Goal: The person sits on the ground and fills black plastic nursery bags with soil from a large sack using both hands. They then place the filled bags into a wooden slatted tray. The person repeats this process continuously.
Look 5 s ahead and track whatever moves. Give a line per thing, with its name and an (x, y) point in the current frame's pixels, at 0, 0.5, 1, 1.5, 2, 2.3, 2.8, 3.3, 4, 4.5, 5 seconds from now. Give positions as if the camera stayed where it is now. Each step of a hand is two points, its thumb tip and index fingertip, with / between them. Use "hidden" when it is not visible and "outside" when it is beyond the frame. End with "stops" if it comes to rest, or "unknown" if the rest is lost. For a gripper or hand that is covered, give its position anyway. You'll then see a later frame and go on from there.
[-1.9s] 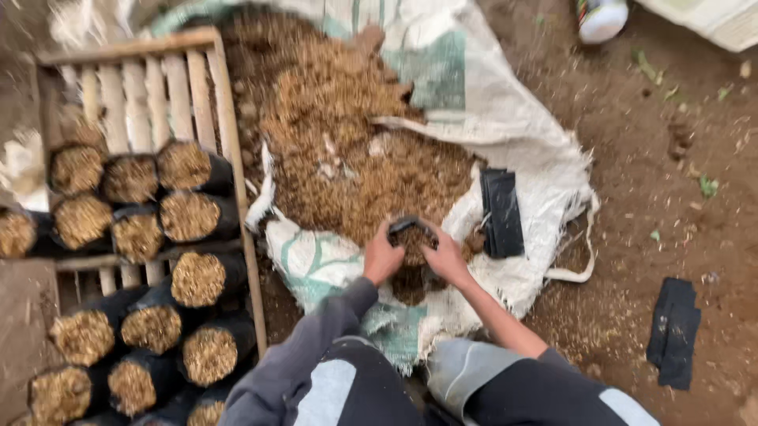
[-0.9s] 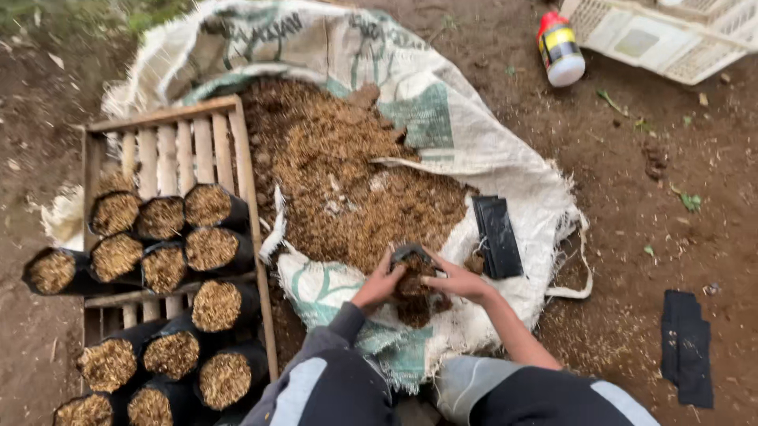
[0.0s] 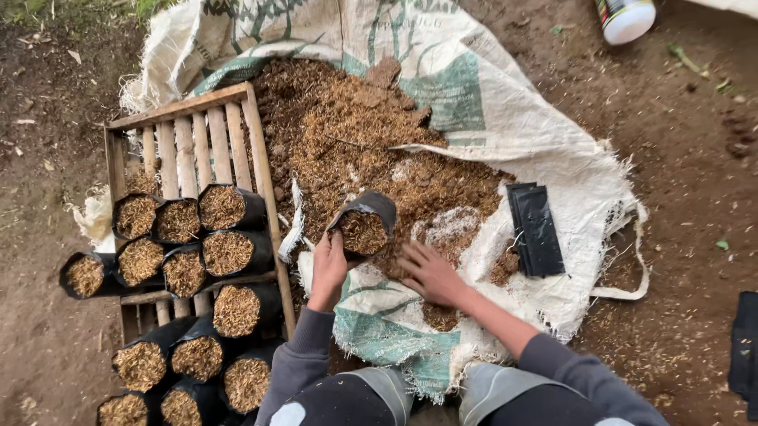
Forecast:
black plastic nursery bag: (364, 225) (425, 254) (422, 253) (421, 252) (424, 253) (425, 252) (423, 250) (423, 249) (424, 246) (424, 254) (366, 223)
left hand: (341, 234)/(343, 224) (406, 254)/(406, 241) (413, 259)/(408, 240) (419, 256)/(402, 237) (421, 263)/(398, 242) (420, 268)/(407, 236) (435, 276)/(411, 234) (431, 271)/(413, 235) (429, 252)/(410, 230) (402, 257)/(402, 240) (337, 234)/(345, 217)
right hand: (400, 282)/(394, 260) (433, 313)/(438, 308) (434, 268)/(429, 244) (442, 262)/(429, 246) (428, 263)/(448, 223) (432, 262)/(434, 233) (427, 262)/(435, 228) (428, 270)/(432, 233) (438, 264)/(438, 234) (459, 241)/(461, 230) (412, 253)/(402, 233)

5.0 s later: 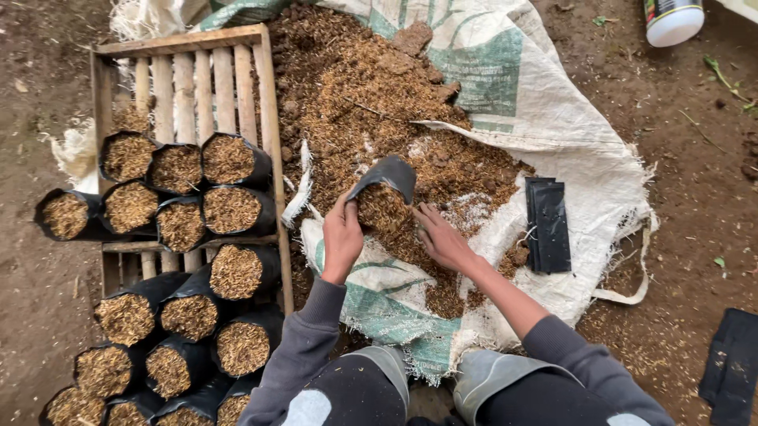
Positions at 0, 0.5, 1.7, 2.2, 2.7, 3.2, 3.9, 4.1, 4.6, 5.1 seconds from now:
black plastic nursery bag: (383, 196) (383, 197) (426, 222) (427, 215) (427, 226) (427, 223) (426, 225) (427, 224) (430, 221) (424, 217)
left hand: (351, 204)/(361, 187) (356, 210)/(362, 197) (419, 221)/(408, 209) (426, 231)/(414, 198) (441, 240)/(417, 206) (432, 238)/(406, 206) (429, 239)/(401, 210) (431, 238)/(406, 206) (438, 213)/(412, 207) (422, 225)/(409, 202)
right hand: (422, 232)/(413, 211) (416, 267)/(409, 262) (442, 229)/(448, 199) (431, 229)/(436, 195) (426, 241)/(442, 208) (430, 242)/(439, 207) (435, 240)/(445, 209) (431, 243)/(443, 205) (430, 233)/(444, 203) (425, 225)/(437, 210)

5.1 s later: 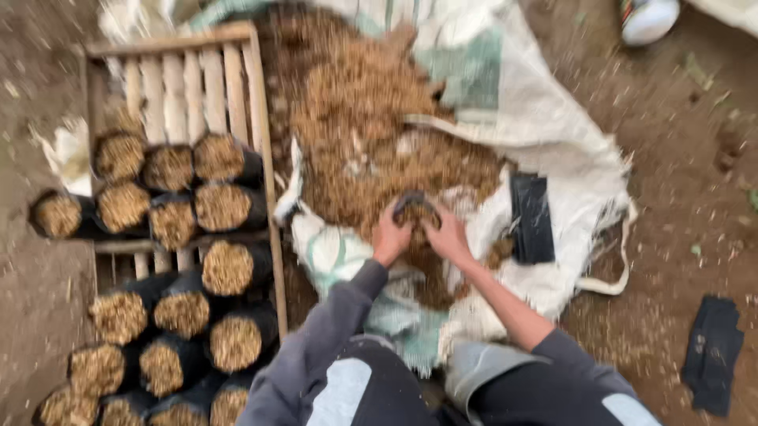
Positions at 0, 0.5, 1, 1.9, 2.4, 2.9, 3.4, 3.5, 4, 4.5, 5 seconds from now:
left hand: (411, 220)/(398, 199) (417, 225)/(398, 203) (410, 221)/(401, 205) (400, 228)/(381, 216) (392, 251)/(389, 246) (383, 250)/(382, 248) (415, 219)/(394, 198) (416, 222)/(397, 202) (415, 230)/(393, 208) (369, 203)/(373, 212) (375, 221)/(375, 220)
right hand: (414, 221)/(425, 206) (424, 226)/(429, 200) (428, 222)/(430, 204) (440, 229)/(444, 218) (434, 286)/(427, 278) (433, 231)/(419, 222) (419, 225)/(432, 196) (421, 226)/(428, 199) (425, 236)/(427, 210) (430, 254)/(435, 255) (438, 306)/(432, 292)

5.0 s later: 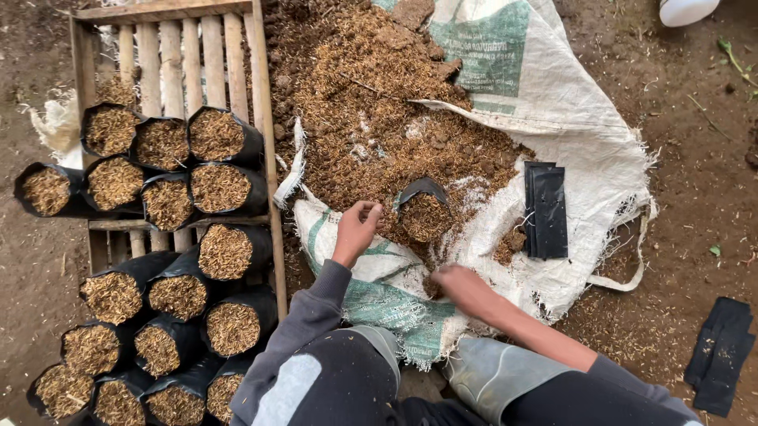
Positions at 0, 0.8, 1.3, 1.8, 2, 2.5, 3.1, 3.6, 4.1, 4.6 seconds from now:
black plastic nursery bag: (423, 211) (424, 205) (422, 204) (270, 98) (212, 69) (207, 85) (213, 89) (222, 76) (226, 78) (219, 83)
left hand: (380, 209)/(380, 208) (423, 218)/(407, 188) (407, 204)/(406, 183) (236, 96)/(252, 98) (167, 60)/(171, 53) (167, 85)/(170, 80) (181, 98)/(183, 98) (269, 85)/(213, 46) (249, 85)/(210, 61) (359, 149)/(352, 123)
right hand: (441, 298)/(436, 284) (426, 220)/(436, 187) (425, 211)/(441, 187) (444, 193)/(429, 173) (463, 204)/(446, 194) (481, 214)/(464, 205) (482, 209)/(463, 205) (480, 213)/(462, 208) (477, 211)/(462, 209) (486, 131)/(488, 123)

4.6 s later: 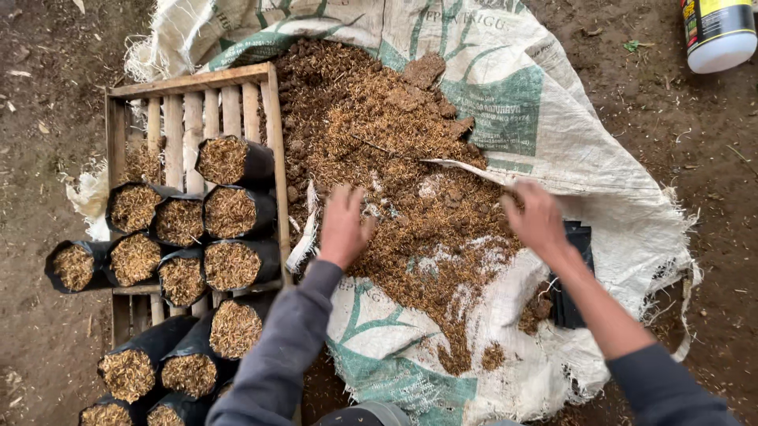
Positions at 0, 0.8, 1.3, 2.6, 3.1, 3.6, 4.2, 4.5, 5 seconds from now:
black plastic nursery bag: (576, 254) (576, 254) (576, 254) (509, 240) (457, 276) (458, 279) (455, 282) (458, 281) (457, 305)
white woven sack with green print, holding soil: (469, 207) (471, 187) (472, 191) (462, 218) stops
left hand: (370, 217)/(363, 191) (379, 128)/(340, 99) (405, 206)/(406, 185) (520, 334)/(510, 286) (448, 296)/(446, 294) (456, 305)/(455, 298) (446, 314)/(445, 273) (436, 309)/(446, 290) (429, 297)/(437, 292)
right hand: (501, 198)/(503, 188) (539, 143)/(537, 145) (544, 143)/(544, 127) (531, 254)/(531, 243) (477, 288)/(479, 278) (494, 280)/(504, 259) (470, 300)/(458, 282) (472, 303)/(474, 282) (478, 299)/(471, 296)

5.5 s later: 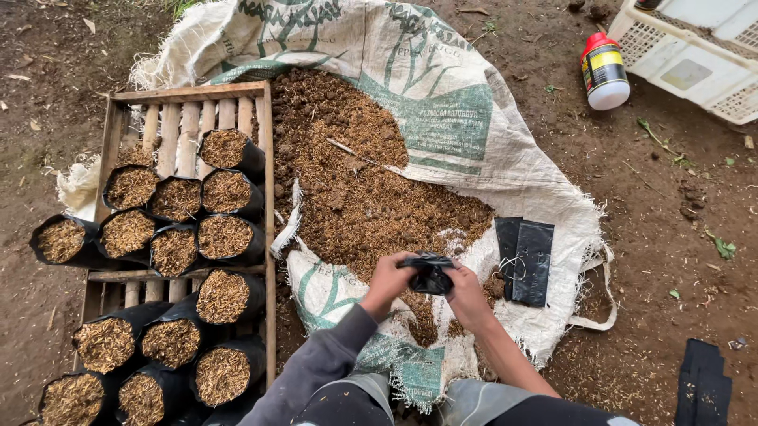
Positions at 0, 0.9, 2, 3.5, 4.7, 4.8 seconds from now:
black plastic nursery bag: (429, 273) (432, 261) (365, 271) (394, 257) (367, 235) (355, 237)
left hand: (426, 273)/(430, 262) (417, 265)/(414, 271) (350, 270)/(347, 271) (380, 252)/(383, 251) (347, 236)/(353, 244) (338, 241)/(342, 248)
right hand: (439, 266)/(432, 265) (421, 274)/(440, 252) (422, 247)/(412, 234) (424, 263)/(409, 243) (416, 222)/(409, 205) (433, 209)/(431, 198)

